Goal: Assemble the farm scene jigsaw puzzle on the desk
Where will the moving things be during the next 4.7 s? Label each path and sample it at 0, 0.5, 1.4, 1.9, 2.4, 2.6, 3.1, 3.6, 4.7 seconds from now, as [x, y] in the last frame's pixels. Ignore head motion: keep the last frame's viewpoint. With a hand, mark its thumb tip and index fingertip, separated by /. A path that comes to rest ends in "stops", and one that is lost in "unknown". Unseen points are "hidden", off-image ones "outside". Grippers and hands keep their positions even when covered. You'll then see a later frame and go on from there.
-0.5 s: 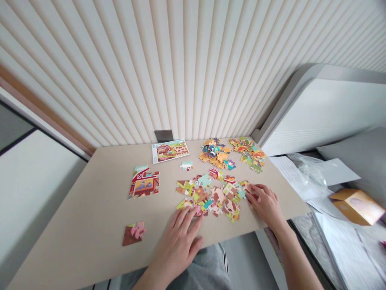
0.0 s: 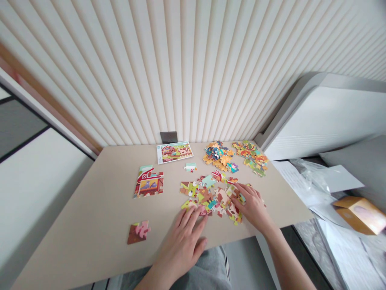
white fence puzzle piece: [234, 213] [217, 203] [184, 221] [187, 221] [186, 225] [187, 225] stops
left hand: [203, 239]/[208, 217] [192, 236]/[199, 218] [127, 224]/[135, 210] [172, 251]/[184, 235] [174, 251]/[184, 236] [176, 251]/[185, 237] [146, 243]/[154, 223] [132, 243]/[135, 223] [135, 191]/[141, 178]
right hand: [234, 197]/[233, 184] [222, 211]/[219, 188] [195, 227]/[183, 213] [199, 220]/[188, 212] [205, 214]/[196, 209] [207, 214]/[199, 208] [197, 231]/[191, 223] [199, 229]/[191, 222] [188, 195]/[183, 185]

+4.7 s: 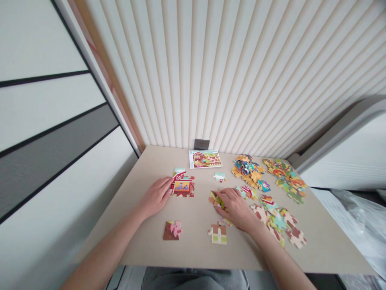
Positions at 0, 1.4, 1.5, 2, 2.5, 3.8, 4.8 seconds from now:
mint green sky puzzle piece: [239, 191] [239, 191] [239, 194] [234, 194] [208, 194] [209, 195] [213, 186]
right hand: [218, 206]/[214, 194] [253, 206]/[249, 194] [244, 201]/[243, 189] [234, 199]/[234, 185] [213, 199]/[211, 187] [215, 202]/[211, 188] [221, 194]/[221, 179]

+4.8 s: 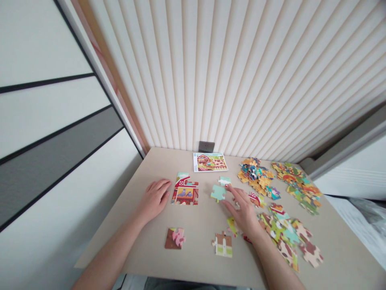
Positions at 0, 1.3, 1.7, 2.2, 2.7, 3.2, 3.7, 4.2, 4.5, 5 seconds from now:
mint green sky puzzle piece: [218, 193] [219, 192] [217, 193] [216, 193] [216, 195] [215, 194] [215, 196] [215, 185] [215, 181] [215, 181]
left hand: [168, 192]/[174, 183] [169, 193]/[174, 184] [172, 195]/[176, 185] [171, 197]/[177, 187] [171, 198]/[176, 187] [171, 198]/[176, 188] [171, 198]/[177, 187] [171, 198]/[176, 187] [170, 198]/[176, 187] [199, 190]/[205, 189]
right hand: [226, 202]/[227, 185] [227, 201]/[228, 185] [224, 202]/[225, 185] [224, 201]/[224, 185] [223, 202]/[222, 187] [222, 201]/[222, 187] [222, 203]/[219, 189] [221, 189]/[218, 178] [221, 186]/[219, 175] [229, 188]/[226, 175]

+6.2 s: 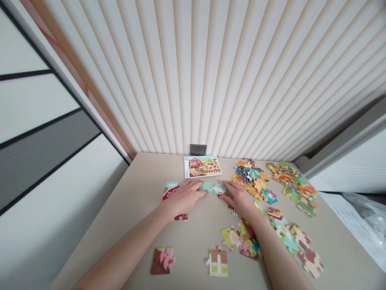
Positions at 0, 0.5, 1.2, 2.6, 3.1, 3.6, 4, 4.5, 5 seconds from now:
left hand: [198, 196]/[208, 194] [196, 196]/[208, 194] [196, 197]/[208, 193] [152, 274]/[162, 251] [159, 210]/[166, 196] [159, 211]/[167, 198] [152, 261]/[162, 240] [149, 274]/[159, 247] [149, 272]/[157, 244]
right hand: [221, 195]/[220, 182] [222, 195]/[219, 182] [221, 196]/[213, 188] [233, 278]/[221, 267] [220, 206]/[214, 195] [217, 204]/[212, 190] [244, 246]/[236, 228] [238, 244]/[230, 225] [255, 256]/[246, 238]

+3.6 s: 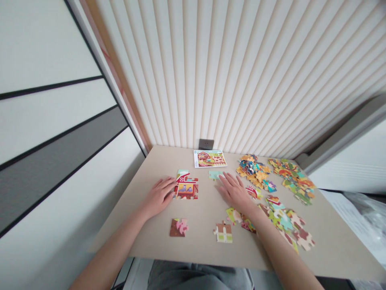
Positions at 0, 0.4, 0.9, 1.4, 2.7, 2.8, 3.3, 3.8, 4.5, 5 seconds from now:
yellow-green puzzle piece: [234, 215] [234, 215] [234, 215] [234, 215] [234, 215] [234, 215] [231, 210] [230, 208] [225, 205] [214, 203]
left hand: [173, 192]/[179, 182] [169, 227]/[177, 212] [166, 237]/[174, 217] [166, 237]/[173, 215] stops
right hand: [223, 188]/[219, 177] [245, 222]/[238, 208] [240, 220]/[233, 205] [254, 231]/[247, 216] [235, 220]/[233, 205] [235, 219]/[232, 203] [235, 218]/[233, 202] [235, 217]/[233, 200] [232, 214]/[228, 195] [221, 213]/[217, 194]

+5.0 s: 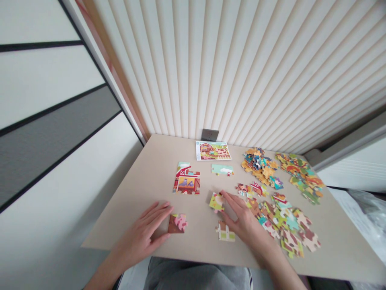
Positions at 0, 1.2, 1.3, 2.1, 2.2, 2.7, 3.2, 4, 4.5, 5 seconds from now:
yellow-green puzzle piece: [217, 201] [206, 200] [202, 201] [182, 206] [182, 206] [181, 206] stops
left hand: [166, 232]/[172, 209] [167, 232]/[174, 209] [167, 232]/[174, 209] [167, 232]/[173, 210] [167, 232]/[173, 211] [168, 233]/[176, 216] [167, 232]/[177, 222] [167, 232]/[177, 221] [166, 232]/[176, 221] [166, 231]/[176, 216]
right hand: [225, 211]/[221, 191] [217, 212]/[215, 190] [212, 213]/[209, 192] [191, 217]/[185, 198] [190, 217]/[184, 199] [190, 214]/[181, 201] [187, 214]/[178, 202] [183, 229]/[177, 219] [182, 231]/[177, 219] [181, 234]/[178, 216]

